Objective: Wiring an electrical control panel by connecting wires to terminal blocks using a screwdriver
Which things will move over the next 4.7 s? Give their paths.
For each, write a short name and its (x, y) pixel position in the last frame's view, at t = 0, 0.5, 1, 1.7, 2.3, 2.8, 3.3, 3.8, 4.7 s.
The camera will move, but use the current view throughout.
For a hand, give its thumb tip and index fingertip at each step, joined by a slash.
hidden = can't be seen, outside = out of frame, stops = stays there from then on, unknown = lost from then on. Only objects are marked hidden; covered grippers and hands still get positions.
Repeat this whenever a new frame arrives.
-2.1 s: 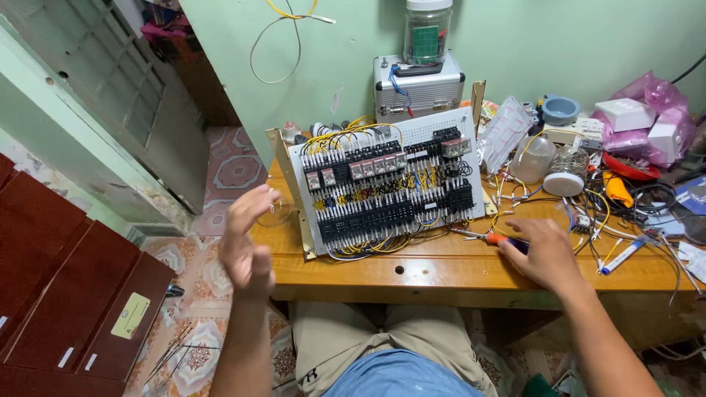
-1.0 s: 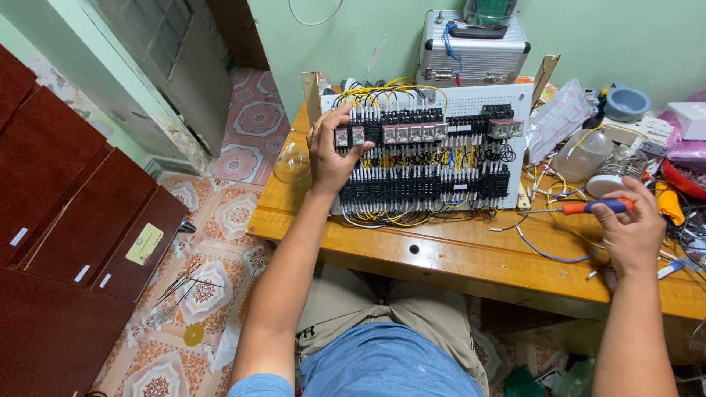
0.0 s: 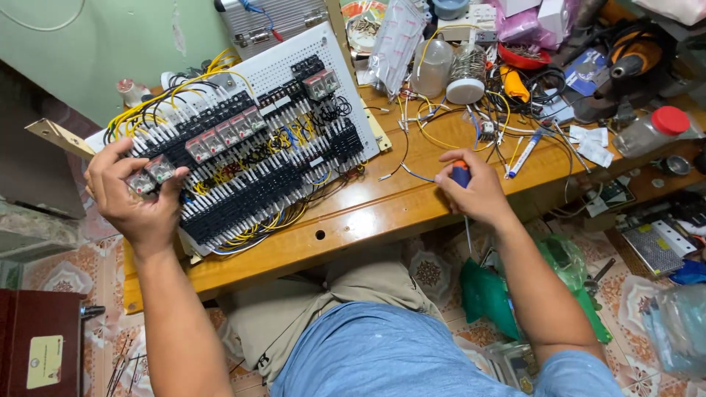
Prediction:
orange and blue screwdriver: (462, 187) hidden hidden (463, 156) (433, 232) (320, 256) (317, 258) (323, 256) (346, 216)
black wire with white ferrules: hidden hidden hidden hidden (280, 239) (232, 260) (201, 277) (211, 268) (112, 43)
left hand: (181, 171)/(143, 163) (147, 222)/(94, 215) (120, 254)/(113, 251) (256, 264)/(247, 246) (296, 260)/(300, 254) (244, 249)/(255, 242) (264, 257)/(269, 249) (274, 255)/(278, 248) (159, 122)/(151, 126)
right hand: (437, 178)/(441, 163) (411, 161)/(395, 144) (382, 104)/(376, 92) (434, 153)/(429, 149) (390, 220)/(407, 200) (282, 257)/(278, 243) (281, 260)/(281, 253) (287, 260)/(288, 254) (333, 197)/(327, 188)

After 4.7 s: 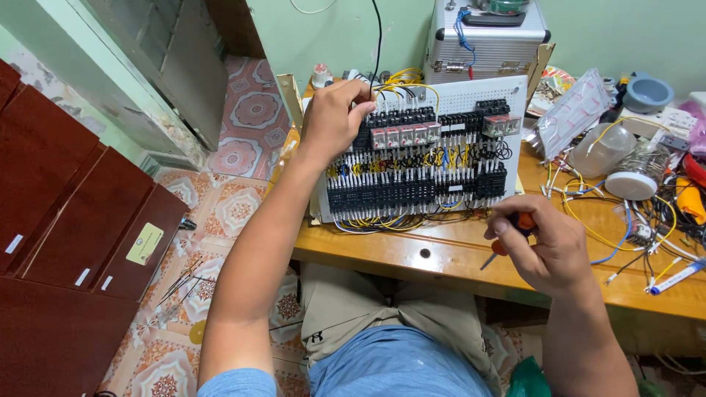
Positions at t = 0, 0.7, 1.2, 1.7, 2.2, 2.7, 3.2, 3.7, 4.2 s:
orange and blue screwdriver: (504, 243) (474, 176) (464, 159) (399, 132) (391, 132) (384, 132) (389, 138) (394, 145) hidden
black wire with white ferrules: (379, 39) (383, 37) (383, 38) (381, 32) (379, 35) (380, 37) (376, 33) (396, 34) (386, 40)
right hand: (499, 221)/(498, 212) (515, 181)/(531, 174) (499, 162)/(512, 159) (398, 134)/(404, 132) (364, 144)/(376, 135) (381, 150)/(355, 133) (383, 137)/(376, 130) (394, 151)/(380, 137) (396, 142)/(380, 124)

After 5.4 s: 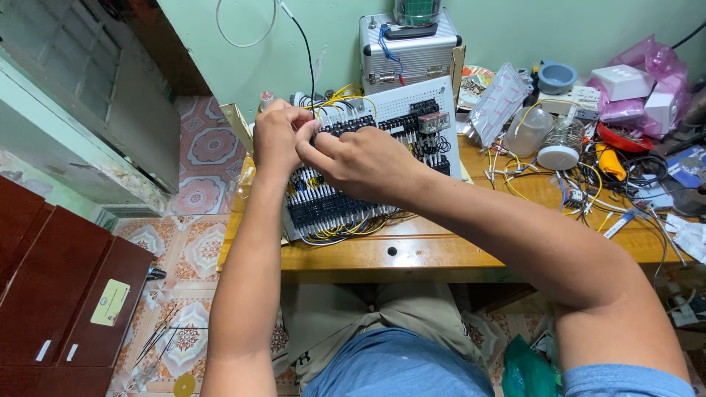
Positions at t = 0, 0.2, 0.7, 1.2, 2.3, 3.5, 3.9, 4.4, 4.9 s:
orange and blue screwdriver: hidden (324, 146) (327, 161) (435, 218) (429, 236) stops
black wire with white ferrules: (309, 55) (307, 56) (308, 54) (311, 50) (349, 53) (377, 115) (376, 116) (381, 105) (377, 116)
left hand: (316, 123)/(313, 119) (317, 124)/(312, 119) (316, 122)/(311, 114) (318, 92)/(311, 84) (366, 56)/(370, 53) (388, 104)/(382, 105) (386, 117)/(381, 112) (386, 121)/(392, 116) (369, 102)/(385, 113)
right hand: (327, 160)/(305, 140) (325, 163)/(311, 140) (322, 170)/(330, 161) (450, 206)/(451, 208) (438, 223)/(440, 226) stops

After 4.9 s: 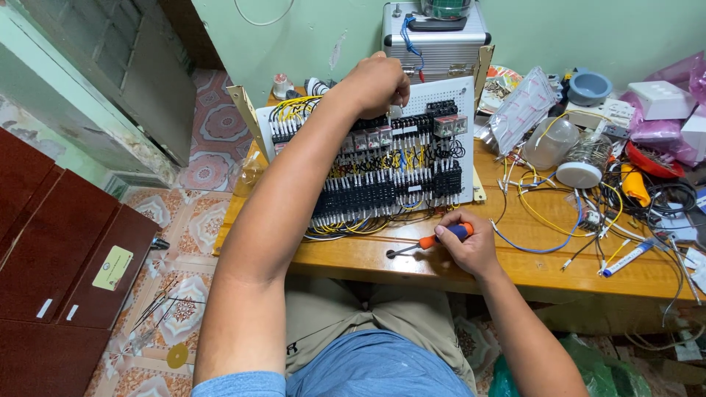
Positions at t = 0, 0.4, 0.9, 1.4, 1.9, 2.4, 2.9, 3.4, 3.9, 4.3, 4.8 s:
orange and blue screwdriver: (428, 241) (427, 241) (435, 195) (410, 168) (412, 165) (413, 167) (415, 167) (411, 164) (413, 169) (450, 206) (493, 165)
black wire with white ferrules: (389, 110) (388, 110) (389, 117) (401, 115) (408, 111) (408, 115) (406, 118) (403, 115) (398, 115) (389, 110) (391, 113)
left hand: (383, 94)/(398, 108) (381, 88)/(395, 104) (405, 101)/(406, 110) (401, 104)/(404, 113) (393, 100)/(413, 107) (389, 109)/(412, 111) (389, 111)/(411, 112) (401, 107)/(406, 106) (393, 100)/(393, 105) (380, 93)/(389, 104) (384, 99)/(389, 104)
right hand: (438, 228)/(441, 230) (438, 228)/(441, 230) (421, 149)/(429, 156) (405, 121)/(418, 119) (408, 119)/(423, 113) (404, 125)/(424, 114) (401, 127)/(421, 112) (404, 121)/(423, 110) (405, 128)/(424, 115) (439, 167)/(444, 158) (512, 171)/(529, 171)

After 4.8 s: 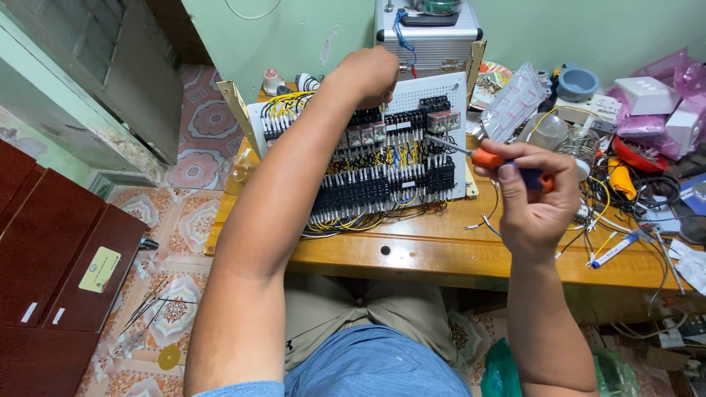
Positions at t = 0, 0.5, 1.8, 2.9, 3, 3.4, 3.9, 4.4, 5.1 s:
orange and blue screwdriver: (488, 159) (425, 139) hidden (405, 133) (409, 130) (408, 129) (406, 130) stops
right hand: (506, 164)/(523, 164) (430, 145)/(435, 146) (392, 146)/(400, 140) (411, 140)/(406, 134) (411, 140)/(407, 134) (411, 139)/(407, 137) (416, 153)/(402, 139) (390, 136)/(412, 114) (388, 139)/(402, 105)

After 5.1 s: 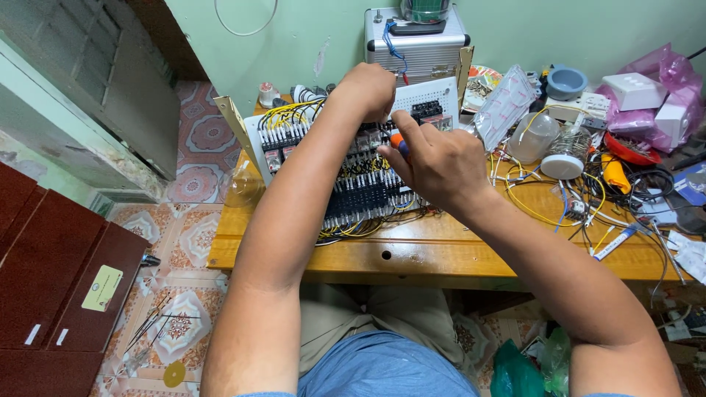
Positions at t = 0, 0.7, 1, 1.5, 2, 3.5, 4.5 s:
orange and blue screwdriver: (398, 141) (400, 140) (399, 141) (395, 142) (403, 139) (428, 232) (427, 232)
left hand: (377, 113)/(382, 112) (375, 113)/(383, 114) (378, 112)/(382, 114) (376, 110)/(384, 115) (378, 113)/(385, 115) (319, 108)/(326, 94) (313, 113)/(329, 97)
right hand: (384, 147)/(397, 114) (387, 149)/(402, 119) (388, 148)/(404, 126) (402, 152)/(392, 127) (396, 146)/(418, 142) (440, 226)/(443, 227) (440, 226)/(439, 222)

